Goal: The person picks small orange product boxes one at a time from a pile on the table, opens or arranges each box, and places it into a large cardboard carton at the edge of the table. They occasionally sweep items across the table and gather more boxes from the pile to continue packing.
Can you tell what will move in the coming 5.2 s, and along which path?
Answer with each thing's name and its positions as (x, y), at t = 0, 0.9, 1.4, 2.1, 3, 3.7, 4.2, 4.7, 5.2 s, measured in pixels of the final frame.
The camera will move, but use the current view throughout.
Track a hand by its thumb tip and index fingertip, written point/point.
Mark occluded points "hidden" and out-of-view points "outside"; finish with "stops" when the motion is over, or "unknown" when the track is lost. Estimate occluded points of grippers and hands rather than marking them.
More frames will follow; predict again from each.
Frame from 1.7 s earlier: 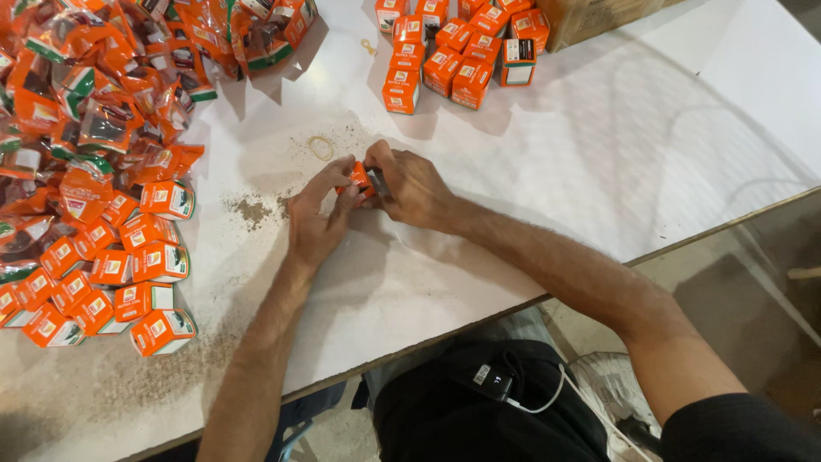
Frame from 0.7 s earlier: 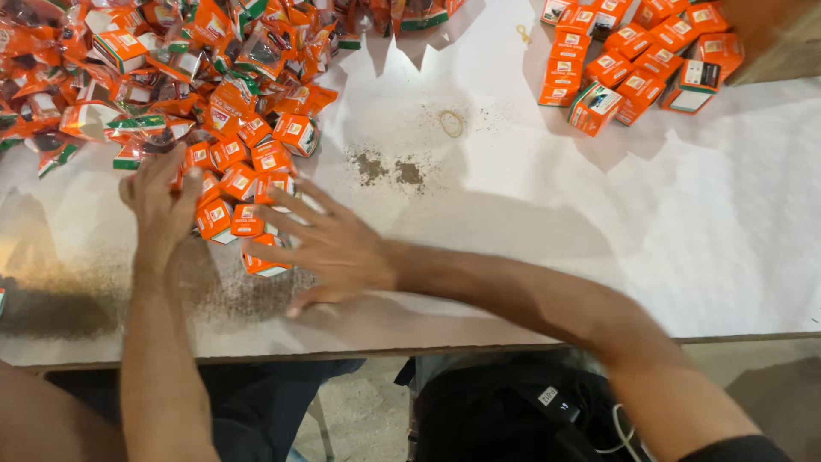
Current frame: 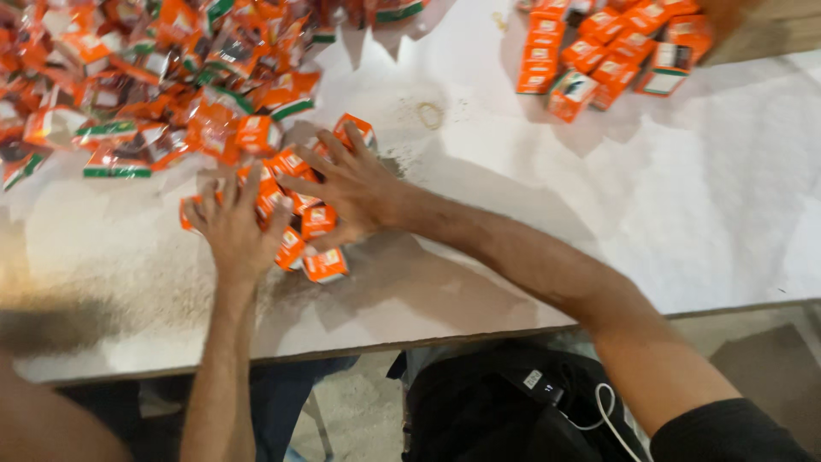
small orange box: (572, 96) (572, 96) (659, 69) (682, 55) stops
bunch of small orange boxes: (289, 205) (543, 88) (575, 40) stops
left hand: (289, 203)/(257, 169) (502, 35)/(473, 14) outside (429, 111)/(392, 72) outside (373, 0)/outside outside (425, 4)/outside outside
right hand: (313, 250)/(282, 178) (543, 194)/(538, 154) (589, 122)/(581, 80) (486, 195)/(469, 163) (521, 134)/(528, 104) (522, 133)/(530, 103) (523, 136)/(531, 109) (518, 134)/(525, 89) (521, 136)/(527, 91)

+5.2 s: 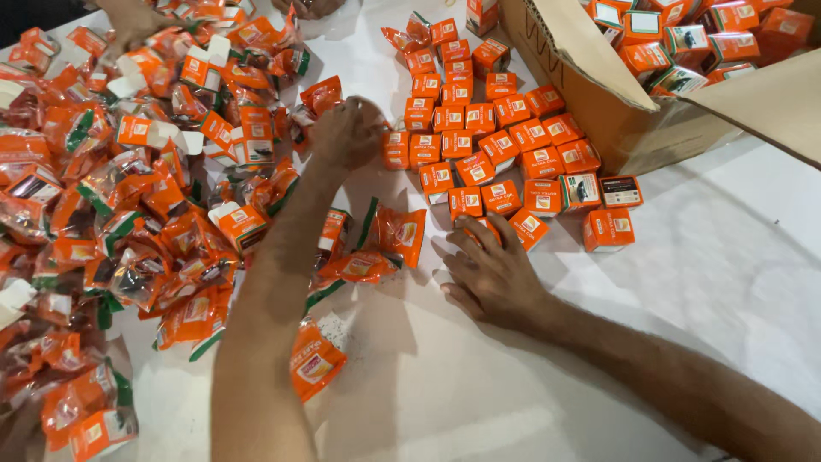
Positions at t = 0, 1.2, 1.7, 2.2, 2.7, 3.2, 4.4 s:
small orange box: hidden (418, 363) (421, 347) (423, 353) (425, 356) (421, 359) (435, 376)
orange and green plastic pouch: hidden (314, 337) (339, 350) (418, 362) (418, 357) (422, 351) hidden
left hand: (382, 122)/(360, 104) (325, 358)/(320, 320) (339, 351)/(335, 341) (428, 382)/(416, 356) (421, 364)/(384, 331) (403, 337)/(414, 311) (415, 392)/(425, 374)
right hand: (446, 291)/(440, 249) (432, 383)/(417, 336) (438, 366)/(424, 322) (439, 376)/(426, 328) (435, 373)/(426, 320) (434, 376)/(425, 326) (431, 384)/(432, 351)

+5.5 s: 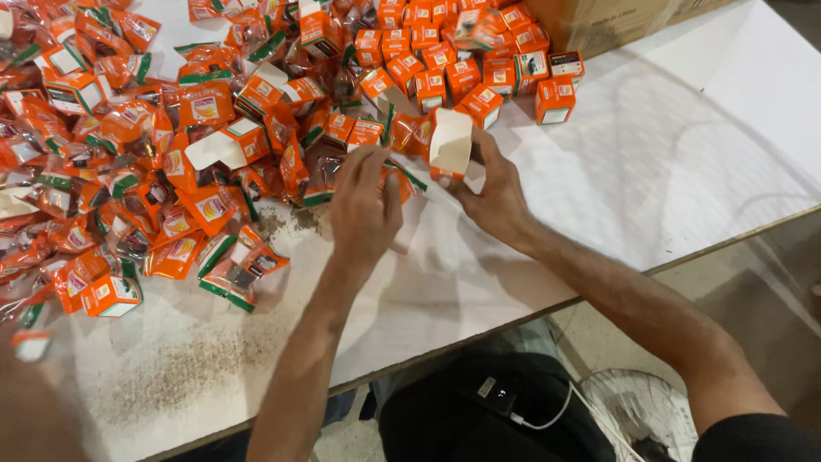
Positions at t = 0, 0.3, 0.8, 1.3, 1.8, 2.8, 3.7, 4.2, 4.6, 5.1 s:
small orange box: (449, 145) (428, 178) (417, 211) (411, 215) (403, 219) (406, 219) (410, 228) (402, 230) (487, 69) (573, 48)
small orange box: (364, 135) (364, 135) (364, 135) (364, 135) (364, 135) (364, 135) (364, 135) (364, 135) (366, 136) (463, 139)
orange and green plastic pouch: (399, 181) (386, 183) (405, 217) (397, 208) (392, 209) hidden hidden hidden hidden hidden
left hand: (393, 172)/(385, 146) (393, 209)/(391, 181) (414, 222)/(403, 197) (403, 209)/(399, 191) (392, 206)/(388, 202) (407, 239)/(402, 217) (400, 233)/(398, 226) (395, 248)/(393, 243) (375, 156)/(361, 134) (412, 157)/(419, 114)
right hand: (439, 181)/(457, 136) (426, 206)/(432, 165) (415, 238)/(406, 203) (411, 243)/(401, 194) (413, 240)/(408, 195) (411, 235)/(416, 201) (412, 238)/(403, 205) (413, 246)/(400, 235) (447, 154)/(447, 104) (446, 167)/(473, 117)

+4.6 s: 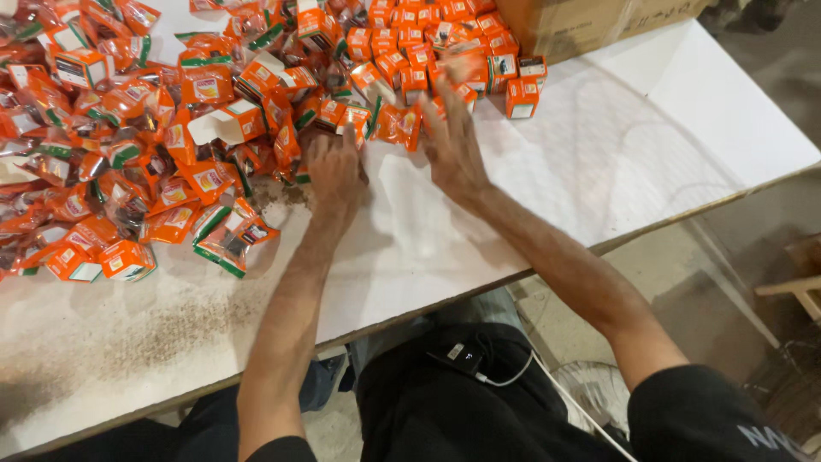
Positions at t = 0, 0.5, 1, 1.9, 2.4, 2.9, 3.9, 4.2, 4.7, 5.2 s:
small orange box: (462, 67) (534, 53) stops
small orange box: (354, 122) (441, 128) (401, 170) (392, 180) (394, 184) (395, 183) (451, 72) (470, 53) stops
small orange box: (372, 83) (372, 83) (372, 83) (372, 83) (372, 83) (372, 83) (372, 83) (383, 85) (390, 173) (392, 182)
orange and green plastic pouch: (396, 124) (404, 117) (351, 174) (391, 176) hidden hidden hidden hidden hidden hidden
orange and green plastic pouch: (317, 157) (317, 157) (317, 157) (317, 157) (317, 157) (317, 157) (317, 157) (317, 157) (291, 182) (385, 179)
left hand: (362, 141)/(349, 120) (395, 143)/(402, 103) (368, 181)/(347, 157) (396, 177)/(389, 175) (382, 171)/(380, 174) (399, 201)/(397, 174) (378, 124)/(383, 102) (378, 105)/(378, 95) (310, 206)/(310, 185) (380, 202)/(387, 172)
right hand: (426, 141)/(426, 94) (425, 152)/(449, 109) (408, 191)/(400, 150) (403, 198)/(407, 151) (409, 200)/(391, 178) (407, 198)/(411, 163) (421, 125)/(434, 80) (413, 173)/(422, 116) (389, 203)/(394, 163) (395, 207)/(388, 174)

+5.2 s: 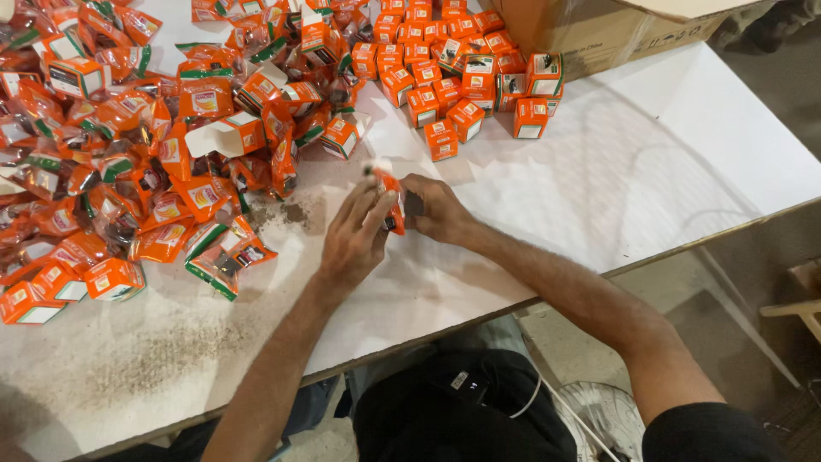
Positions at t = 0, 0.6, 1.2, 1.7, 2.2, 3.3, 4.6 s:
small orange box: (395, 201) (395, 199) (387, 204) (390, 200) (393, 179) (495, 75) (495, 75)
small orange box: (340, 135) (340, 135) (340, 135) (340, 135) (340, 135) (389, 185) (395, 187)
orange and green plastic pouch: hidden hidden hidden hidden hidden (349, 181) (383, 182)
left hand: (382, 223)/(391, 193) (382, 193)/(356, 173) (376, 190)/(374, 194) (386, 209)/(383, 192) (378, 202)/(380, 181) (334, 206)/(339, 179) (388, 188)/(359, 171)
right hand: (397, 228)/(391, 193) (392, 223)/(396, 178) (394, 219)/(384, 190) (392, 219)/(403, 185) (394, 186)/(395, 178) (393, 210)/(395, 181) (392, 215)/(392, 179)

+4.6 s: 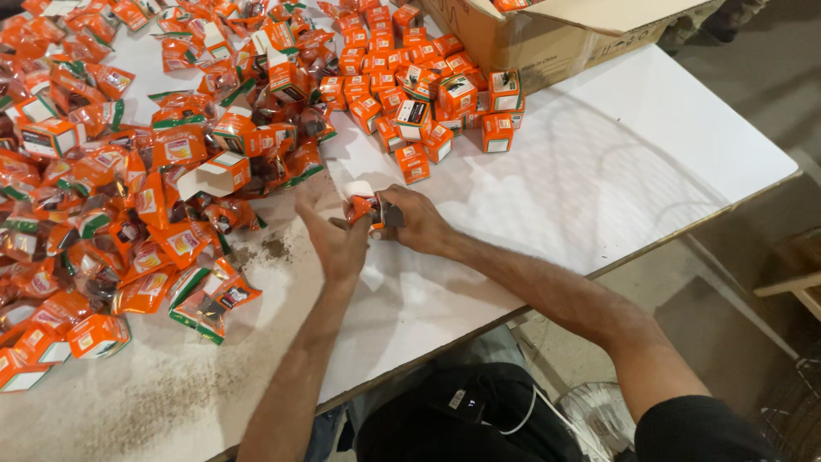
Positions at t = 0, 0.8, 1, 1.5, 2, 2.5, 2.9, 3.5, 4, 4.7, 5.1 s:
small orange box: (372, 212) (365, 223) (366, 222) (371, 217) (373, 217) (377, 140) (376, 154) stops
small orange box: (218, 175) (218, 175) (218, 175) (218, 175) (218, 175) (218, 175) (364, 235) (367, 223) (371, 222) (369, 220) (357, 223)
orange and green plastic pouch: hidden hidden hidden hidden hidden hidden hidden (314, 211) (355, 216) stops
left hand: (367, 213)/(336, 199) (352, 205)/(356, 210) (353, 210)/(353, 213) (373, 233)/(366, 213) (371, 233)/(366, 227) (213, 182)/(184, 152) (310, 189)/(314, 173) (313, 221)/(312, 201) (359, 235)/(354, 204) (354, 215)/(337, 200) (336, 222)/(346, 217)
right hand: (374, 239)/(370, 204) (381, 235)/(360, 205) (379, 238)/(361, 209) (378, 234)/(383, 200) (374, 239)/(378, 201) (388, 177)/(379, 147) (355, 243)/(347, 202) (366, 241)/(360, 207) (365, 247)/(361, 210) (367, 245)/(366, 198) (368, 244)/(359, 216)

